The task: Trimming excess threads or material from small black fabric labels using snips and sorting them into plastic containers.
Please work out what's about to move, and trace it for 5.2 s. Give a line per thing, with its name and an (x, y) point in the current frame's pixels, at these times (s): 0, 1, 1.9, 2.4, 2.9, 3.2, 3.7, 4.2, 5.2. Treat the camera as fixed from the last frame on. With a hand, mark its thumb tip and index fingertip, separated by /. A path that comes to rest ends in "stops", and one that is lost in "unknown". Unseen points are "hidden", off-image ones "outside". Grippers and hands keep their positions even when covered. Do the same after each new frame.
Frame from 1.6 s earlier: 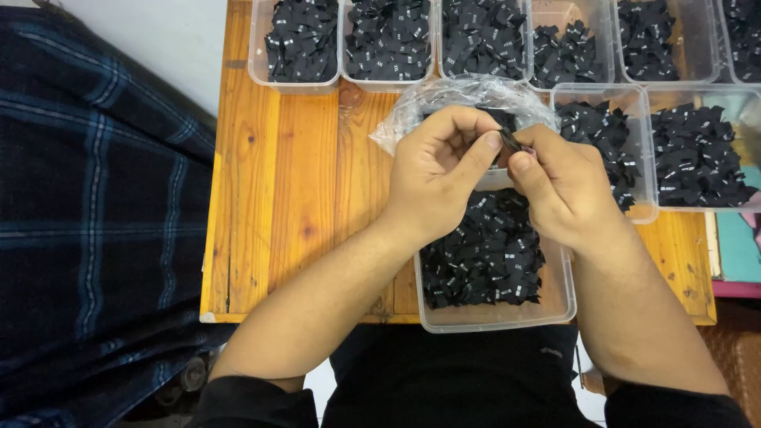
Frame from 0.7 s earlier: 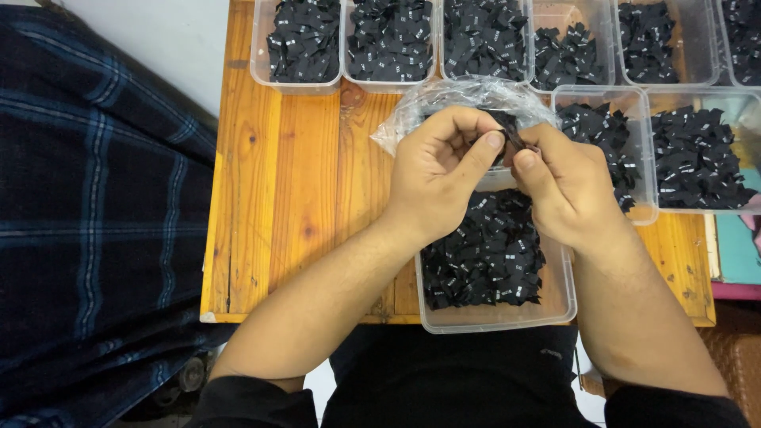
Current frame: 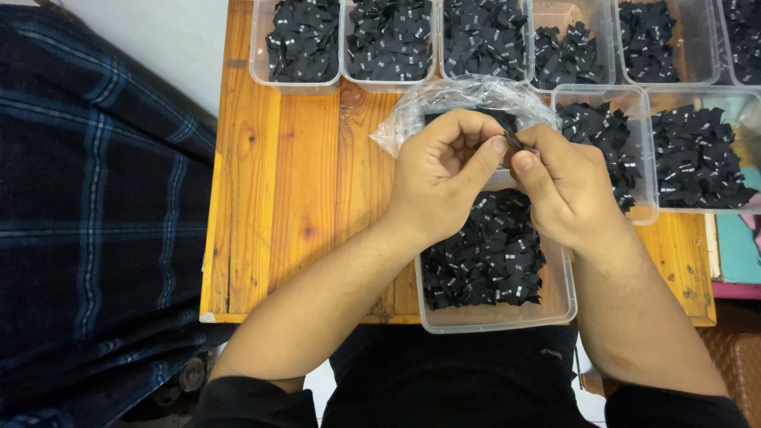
pink-handled thread snips: (521, 146) (575, 137) (668, 114) (656, 112) (580, 124) (572, 131) stops
left hand: (502, 144)/(502, 146) (520, 158)/(525, 138) (476, 177)/(498, 170) (485, 168)/(501, 162) (462, 198)/(463, 213) (460, 184)/(463, 204) (446, 176)/(467, 175) (436, 174)/(464, 171) (467, 200)/(474, 225)
right hand: (522, 152)/(514, 162) (530, 142)/(538, 153) (633, 123)/(643, 138) (619, 119)/(625, 96) (559, 136)/(563, 98) (548, 140)/(552, 109) (552, 138)/(555, 108) (552, 140)/(554, 111) (545, 142)/(547, 115)

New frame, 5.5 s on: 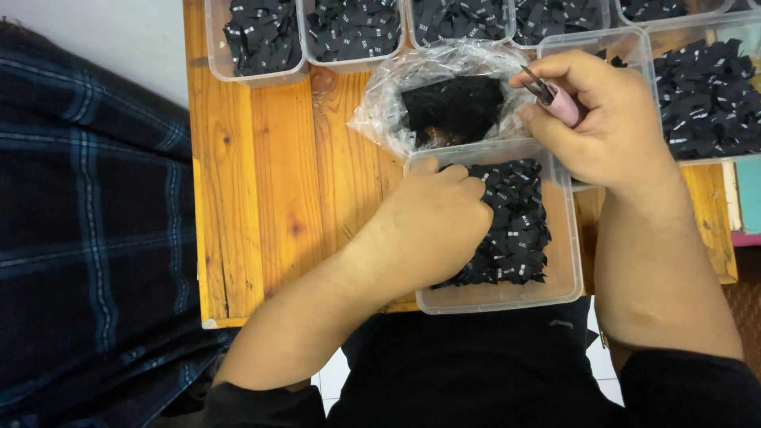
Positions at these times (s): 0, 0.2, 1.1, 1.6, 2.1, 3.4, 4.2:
pink-handled thread snips: (553, 97) (553, 99) (552, 99) (551, 98) (551, 98) (543, 94) (542, 81)
small black fabric label: hidden hidden hidden (482, 193) hidden (488, 118) (483, 103)
left hand: (459, 218)/(462, 234) (459, 211)/(459, 235) (456, 197)/(464, 209) (482, 200)/(482, 203) (487, 214)/(494, 183) (475, 122)/(481, 128) (469, 111)/(476, 109)
right hand: (525, 107)/(520, 81) (523, 108)/(518, 86) (525, 108)/(515, 91) (523, 108)/(516, 90) (518, 107)/(515, 90) (503, 114)/(505, 119) (496, 97)/(501, 102)

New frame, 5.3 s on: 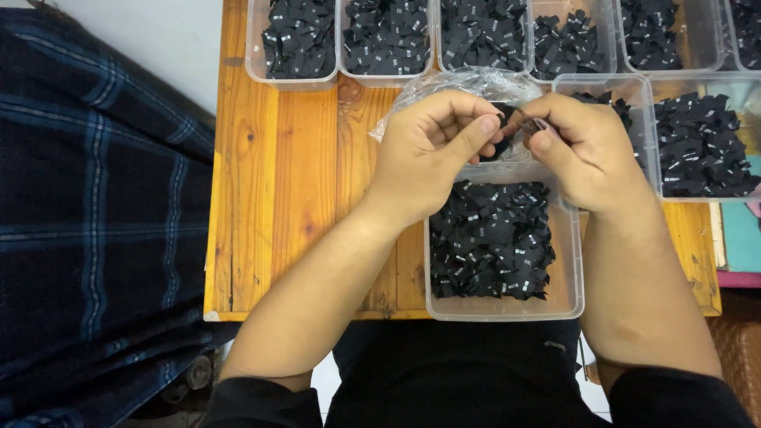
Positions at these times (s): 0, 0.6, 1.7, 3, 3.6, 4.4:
pink-handled thread snips: (537, 125) (532, 140) (536, 140) (522, 128) (522, 128) (515, 124)
right hand: (532, 135)/(510, 128) (516, 149)/(508, 138) (518, 148)/(510, 143) (513, 138)/(512, 136) (511, 139)/(510, 138) (508, 128)/(514, 144)

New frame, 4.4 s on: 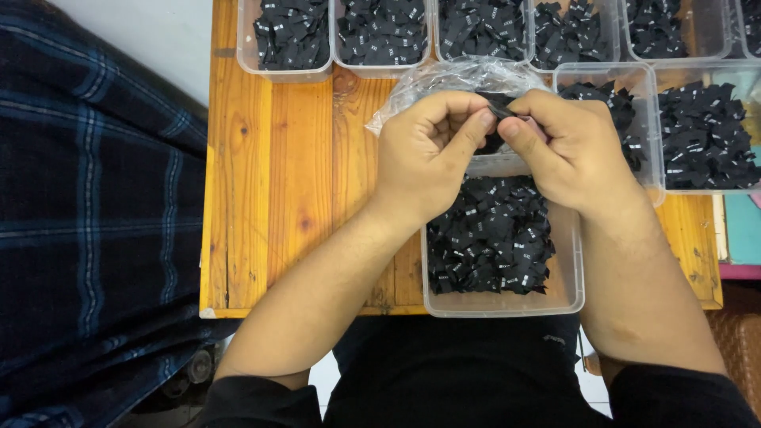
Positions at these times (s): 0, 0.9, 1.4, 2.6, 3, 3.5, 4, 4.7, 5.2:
pink-handled thread snips: (514, 115) (523, 107) (540, 106) (536, 107) (553, 117) (560, 124) (566, 124) (576, 121) (545, 146)
small black fabric label: (493, 113) (491, 104) (473, 92) (475, 104) (503, 117) (507, 130) (509, 129) (510, 127) (515, 133)
left hand: (489, 116)/(491, 116) (483, 111)/(486, 103) (465, 96)/(475, 82) (473, 111)/(467, 106) (492, 125)/(499, 113) (504, 135)/(509, 123) (499, 134)/(504, 124) (500, 132)/(499, 107) (510, 141)/(518, 109)
right hand: (506, 120)/(513, 136) (515, 109)/(516, 128) (521, 112)/(537, 89) (520, 113)/(518, 89) (506, 132)/(515, 105) (510, 131)/(516, 127) (515, 131)/(520, 124) (524, 126)/(528, 128) (510, 151)/(517, 149)

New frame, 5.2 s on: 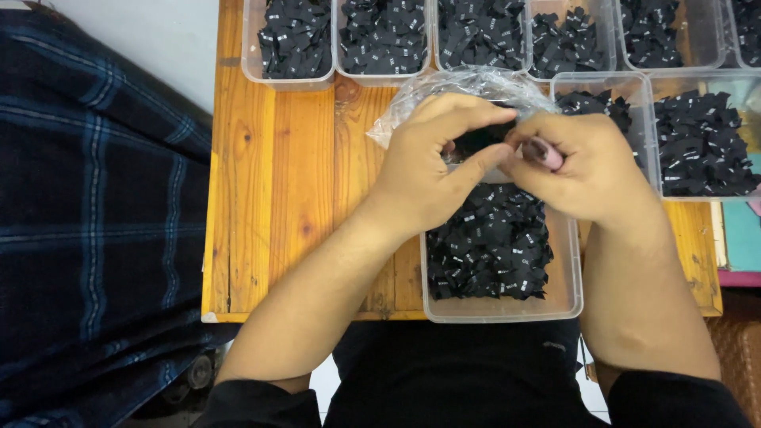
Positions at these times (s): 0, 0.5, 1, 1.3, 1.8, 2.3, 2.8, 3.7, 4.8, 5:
pink-handled thread snips: (541, 152) (538, 186) (556, 166) (559, 154) (570, 140) (580, 136) (584, 135) (564, 138) (559, 138) (554, 134)
small black fabric label: (511, 140) (517, 182) (515, 173) (514, 167) (510, 157) (513, 153) (514, 149) (507, 151) (509, 144) (509, 139)
left hand: (506, 148)/(513, 117) (511, 182)/(518, 176) (473, 140)/(509, 117) (519, 183)/(518, 157) (502, 156)/(510, 148) (497, 156)/(506, 139) (490, 143)/(500, 128) (497, 149)/(507, 125) (500, 150)/(510, 143) (499, 143)/(505, 137)
right hand: (507, 158)/(514, 156) (505, 202)/(534, 202) (520, 186)/(525, 188) (518, 172)/(521, 173) (522, 152)/(525, 155) (530, 144)/(532, 148) (531, 141)/(537, 146) (514, 151)/(519, 144) (513, 147)/(519, 151) (513, 143)/(521, 144)

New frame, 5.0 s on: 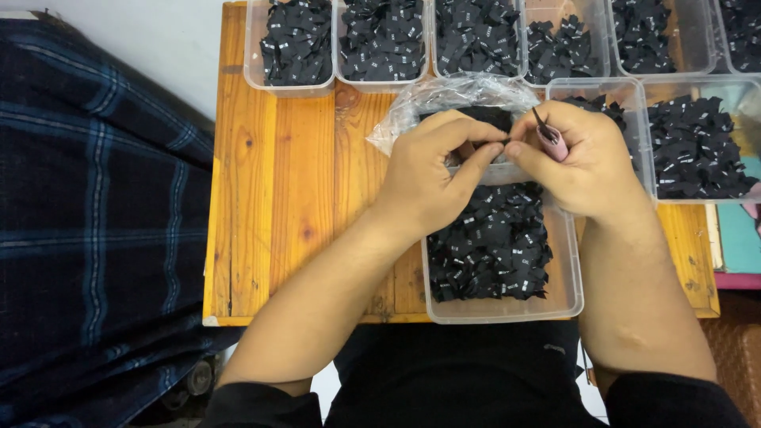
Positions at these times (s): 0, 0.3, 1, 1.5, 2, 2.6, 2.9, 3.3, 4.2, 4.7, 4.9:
pink-handled thread snips: (549, 138) (555, 138) (563, 141) (561, 144) (563, 148) (560, 150) (567, 122) (523, 136) (498, 148) stops
small black fabric label: (505, 143) (505, 141) (507, 142) (507, 145) (509, 150) (509, 156) (502, 143) (487, 130) (466, 123) stops
left hand: (496, 147)/(502, 141) (495, 142)/(500, 137) (496, 146)/(502, 140) (502, 152)/(508, 140) (501, 154)/(507, 152) (500, 157)/(505, 155) (499, 151)/(501, 139) (483, 135)/(483, 130) (468, 126)/(474, 130) (470, 129)/(479, 130) (474, 129)/(479, 131)
right hand: (510, 147)/(518, 148) (513, 144)/(517, 148) (516, 145)/(519, 148) (514, 149)/(519, 150) (513, 154)/(519, 153) (513, 158)/(520, 154) (546, 135)/(529, 123) (520, 148)/(506, 155) (501, 158)/(497, 162) stops

